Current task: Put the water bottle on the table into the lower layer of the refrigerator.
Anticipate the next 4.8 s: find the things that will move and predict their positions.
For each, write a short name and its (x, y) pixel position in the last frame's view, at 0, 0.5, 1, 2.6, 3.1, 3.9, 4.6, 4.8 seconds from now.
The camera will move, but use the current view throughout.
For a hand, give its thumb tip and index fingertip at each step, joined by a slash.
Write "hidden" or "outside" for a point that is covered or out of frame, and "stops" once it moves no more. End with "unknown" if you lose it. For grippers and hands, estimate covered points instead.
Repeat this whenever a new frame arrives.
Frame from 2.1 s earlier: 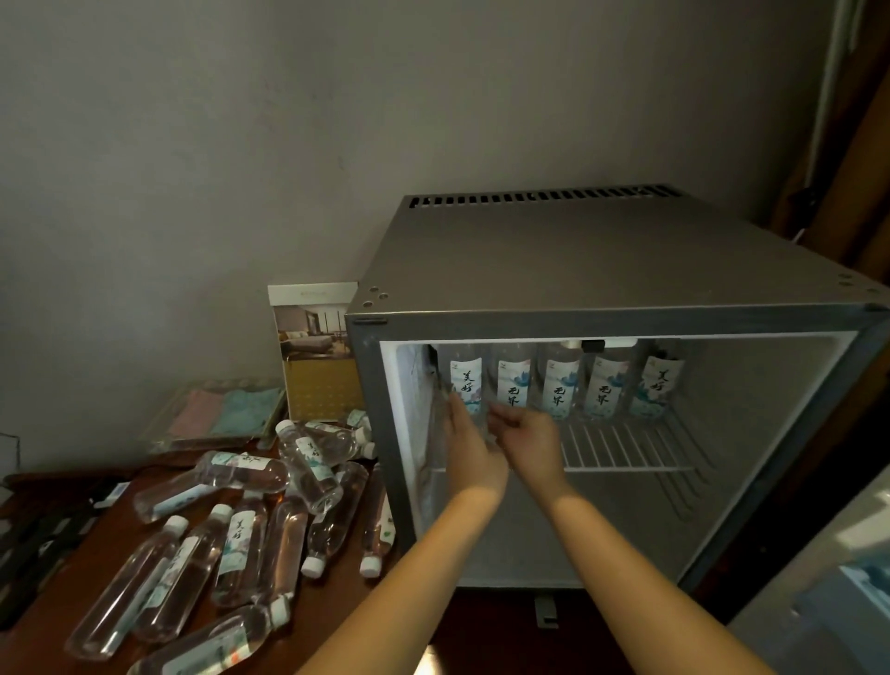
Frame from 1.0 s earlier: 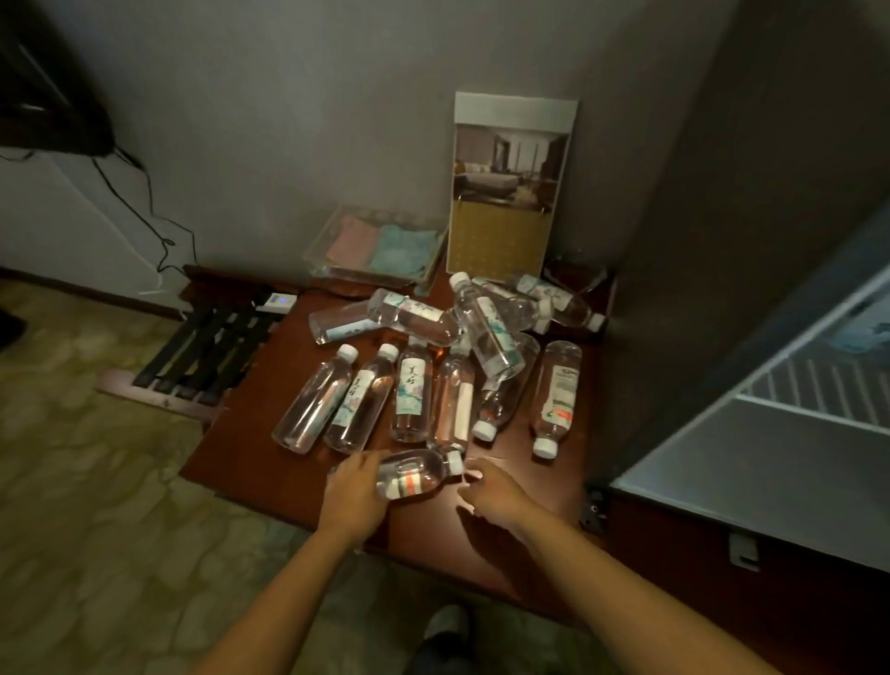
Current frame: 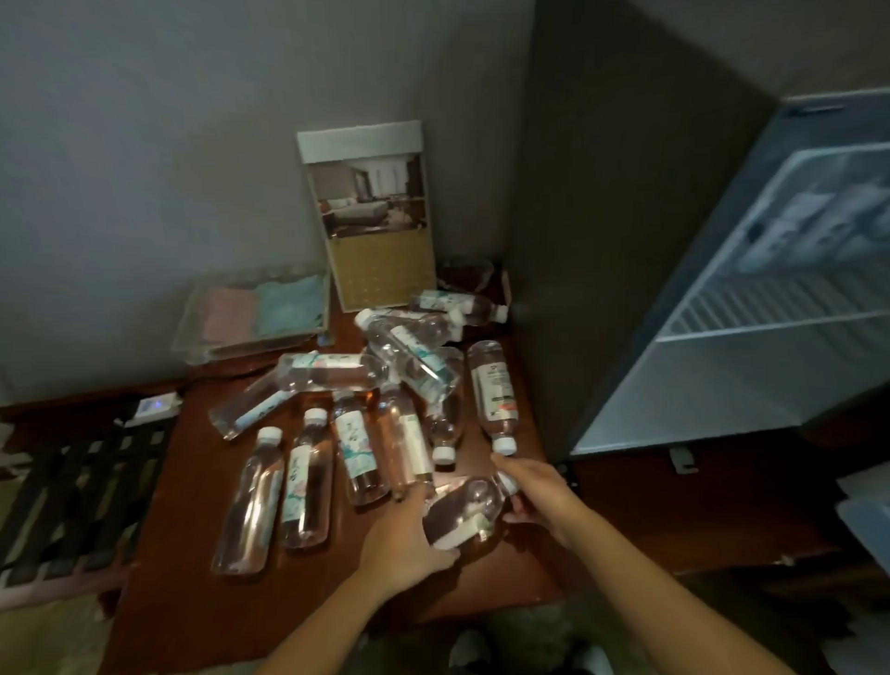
clear water bottle with white cap: (459, 512) (699, 512) (779, 398) hidden (740, 307) stops
clear water bottle with white cap: (494, 394) (494, 394) (494, 394) (494, 394) (494, 394) (494, 394) (495, 404) (503, 431)
left hand: (464, 555)/(441, 493) (689, 514)/(671, 499) (772, 428)/(744, 390) unknown
right hand: (489, 452)/(488, 469) (680, 465)/(664, 449) (760, 361)/(765, 358) unknown

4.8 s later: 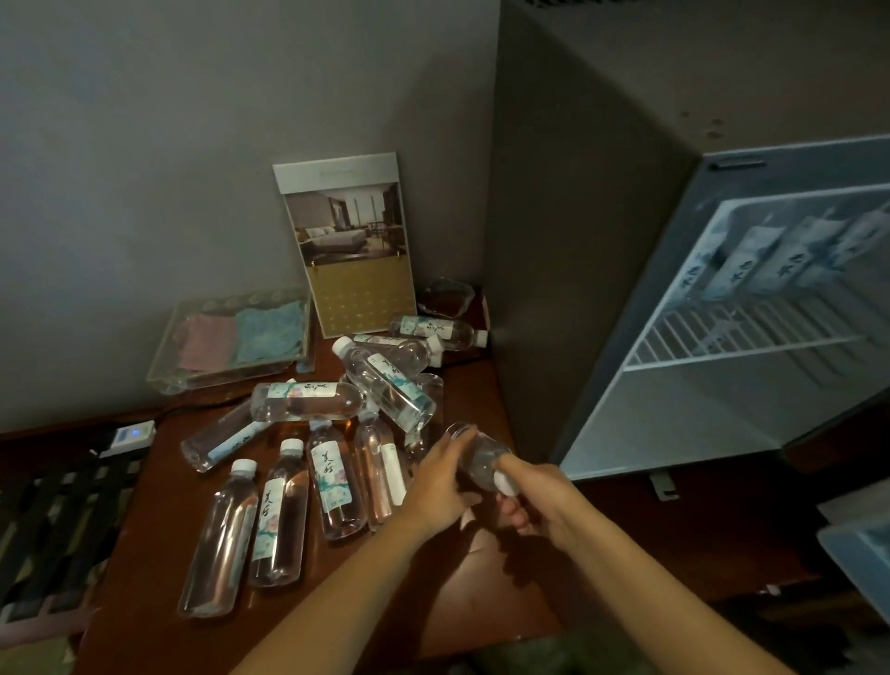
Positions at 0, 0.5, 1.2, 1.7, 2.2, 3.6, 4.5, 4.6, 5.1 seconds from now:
clear water bottle with white cap: (483, 461) (545, 547) (712, 443) (691, 388) (682, 355) (678, 334) stops
left hand: (481, 495)/(474, 429) (568, 570)/(552, 529) (728, 433)/(716, 427) (715, 383)/(684, 375) (708, 356)/(682, 340) (680, 359)/(633, 325) (460, 486)/(471, 479) (430, 478)/(440, 473) (346, 495)/(357, 488)
right hand: (492, 463)/(489, 494) (581, 492)/(587, 536) (703, 484)/(698, 449) (681, 423)/(689, 389) (667, 386)/(686, 346) (709, 365)/(706, 357) (550, 460)/(554, 464) (539, 461)/(548, 460) (443, 479)/(452, 484)

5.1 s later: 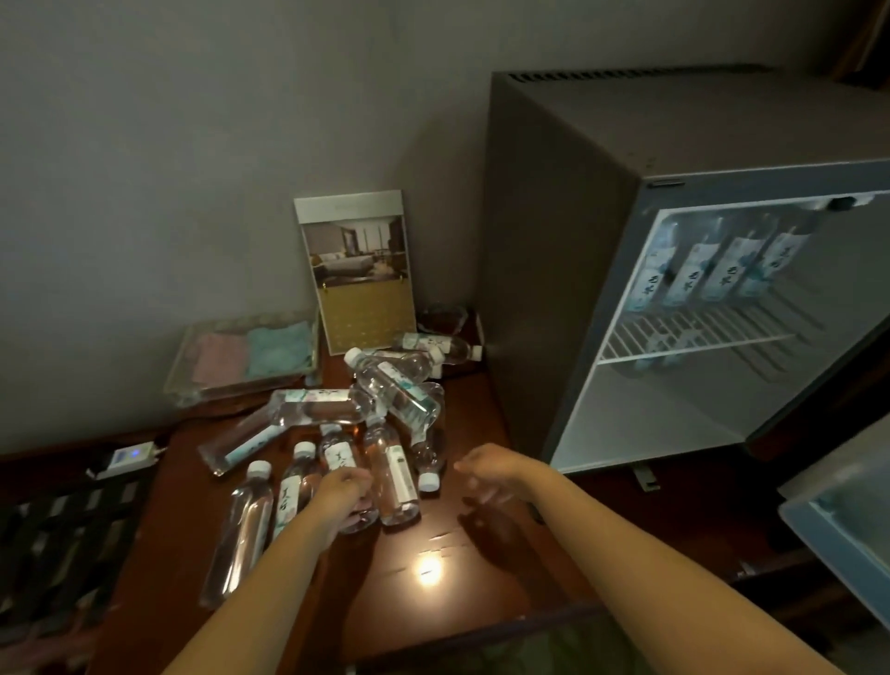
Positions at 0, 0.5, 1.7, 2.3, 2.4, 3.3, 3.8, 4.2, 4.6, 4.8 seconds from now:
clear water bottle with white cap: (391, 470) (392, 470) (439, 515) (467, 456) (475, 458) (612, 475) (682, 442) (652, 384) (626, 356) (627, 352)
left hand: (366, 483)/(376, 477) (382, 489)/(385, 485) (389, 469)/(388, 480) (475, 435)/(452, 433) (483, 438)/(465, 423) (636, 501)/(637, 466) (717, 443)/(681, 422) (679, 393)/(658, 378) (643, 358)/(618, 329) (636, 350)/(638, 348)
right hand: (456, 463)/(462, 473) (406, 497)/(410, 484) (459, 523)/(455, 508) (492, 515)/(487, 442) (495, 508)/(495, 446) (613, 539)/(605, 483) (663, 486)/(677, 462) (642, 419)/(651, 405) (637, 390)/(625, 376) (631, 380)/(623, 364)

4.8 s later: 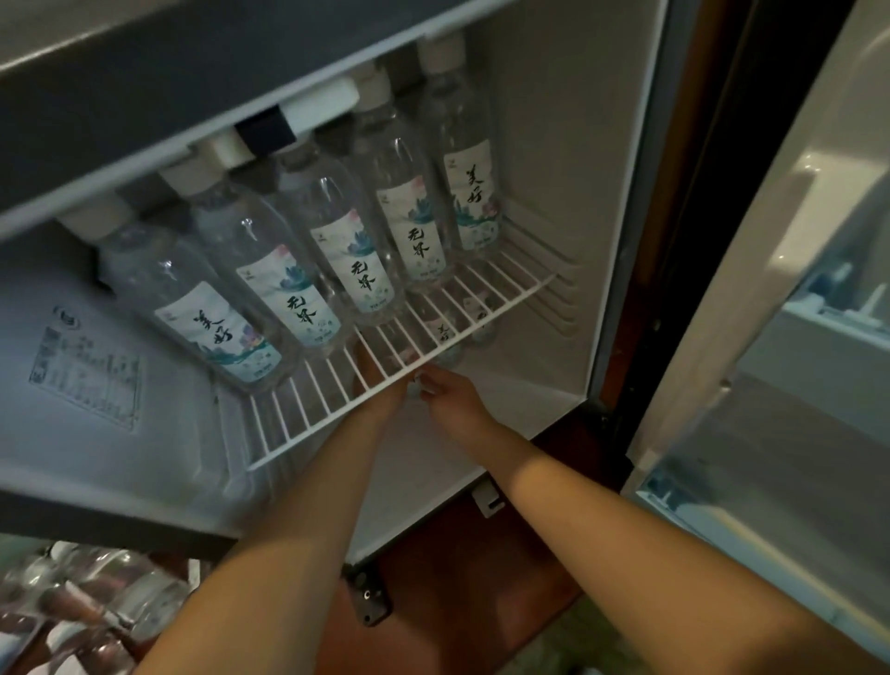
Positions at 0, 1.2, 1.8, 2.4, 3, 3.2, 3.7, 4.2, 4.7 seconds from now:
clear water bottle with white cap: (200, 558) (200, 558) (200, 558) (233, 580) (250, 624) (283, 644) (400, 633) (430, 471) (392, 412)
left hand: (411, 352)/(409, 351) (357, 611)/(361, 602) outside/(160, 658) (146, 659)/(157, 639) (171, 639)/(198, 626) (189, 617)/(240, 634) (370, 666)/(394, 634) (474, 510)/(433, 493) (428, 457)/(390, 432)
right hand: (424, 390)/(418, 367) (399, 525)/(385, 520) (199, 644)/(207, 642) (273, 627)/(277, 616) (314, 658)/(308, 656) (369, 660)/(353, 668) (482, 553)/(473, 560) (428, 472)/(436, 410) (419, 451)/(400, 377)

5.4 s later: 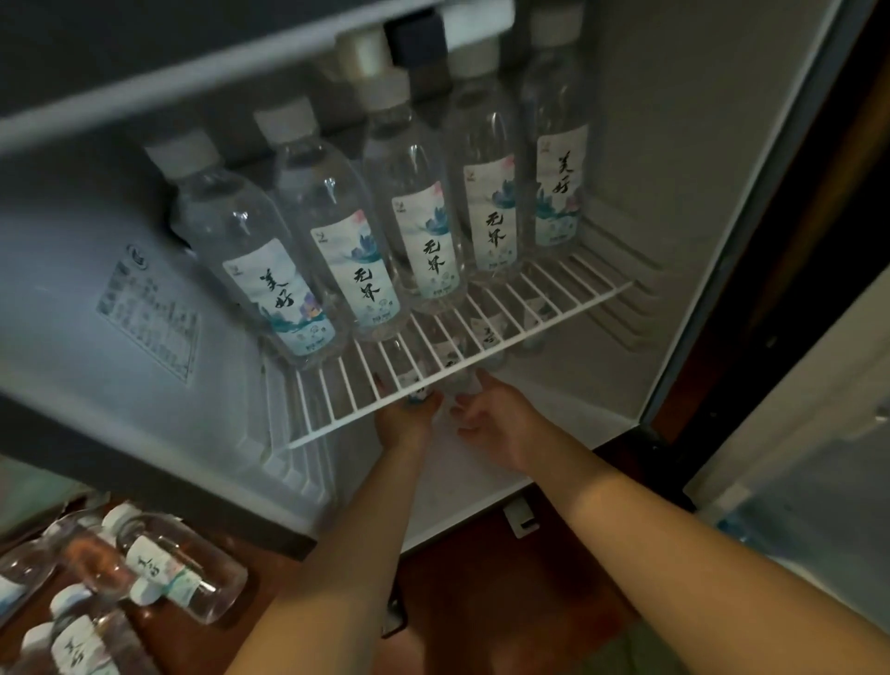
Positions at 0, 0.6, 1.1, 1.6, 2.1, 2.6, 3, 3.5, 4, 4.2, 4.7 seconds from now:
clear water bottle with white cap: (177, 562) (177, 562) (177, 562) (177, 562) (169, 555) (193, 550) (206, 598) outside (450, 545) (433, 470) (367, 422)
left hand: (439, 395)/(400, 379) (431, 382)/(383, 363) (439, 458)/(408, 427) (262, 670)/(273, 633) (128, 643)/(144, 617) (139, 618)/(152, 595) (172, 617)/(175, 595) outside/(279, 637) (489, 595)/(452, 529) (474, 492)/(432, 444) (402, 434)/(375, 409)
right hand: (463, 417)/(463, 368) (456, 392)/(459, 379) (462, 442)/(457, 403) (371, 631)/(355, 633) (143, 611)/(184, 558) (156, 612)/(191, 548) (181, 658)/(208, 588) outside/(267, 641) (454, 618)/(447, 523) (428, 518)/(436, 448) (393, 461)/(402, 420)

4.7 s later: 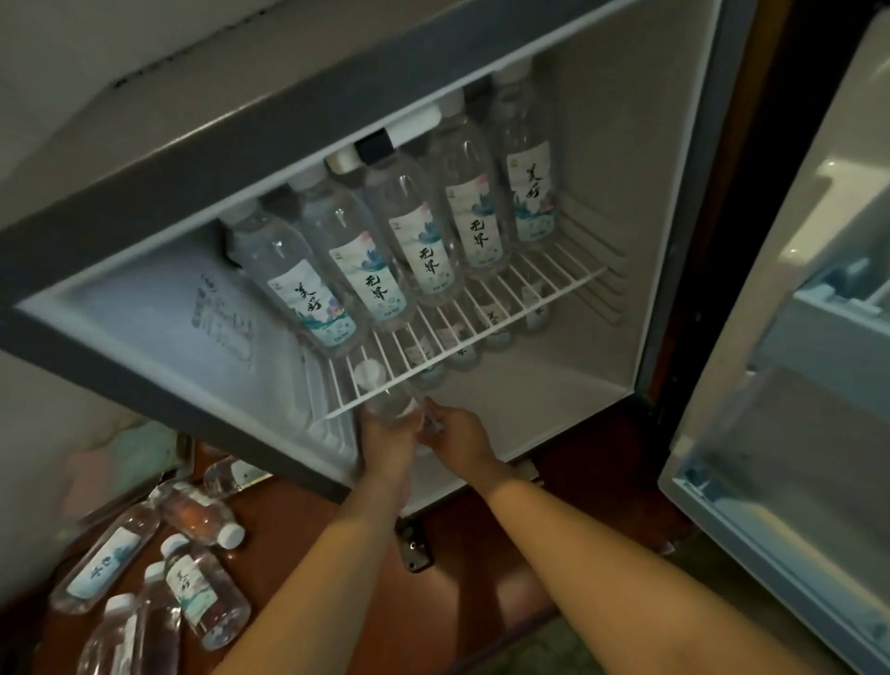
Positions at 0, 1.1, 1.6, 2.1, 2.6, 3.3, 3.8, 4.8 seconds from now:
clear water bottle with white cap: (391, 399) (383, 381) stops
clear water bottle with white cap: (203, 592) (203, 592) (203, 592) (203, 592) (203, 592) (205, 583) (233, 605) (491, 543)
left hand: (419, 408)/(396, 388) (389, 383)/(387, 376) (395, 382)/(391, 372) (445, 554)/(459, 534) (209, 629)/(215, 605) (162, 619)/(188, 605) (187, 614)/(207, 607) (512, 547)/(484, 514)
right hand: (413, 431)/(421, 397) (410, 400)/(401, 391) (409, 397)/(395, 379) (462, 484)/(451, 476) (262, 599)/(266, 595) (168, 626)/(208, 580) (204, 642)/(237, 598) (484, 610)/(484, 535)

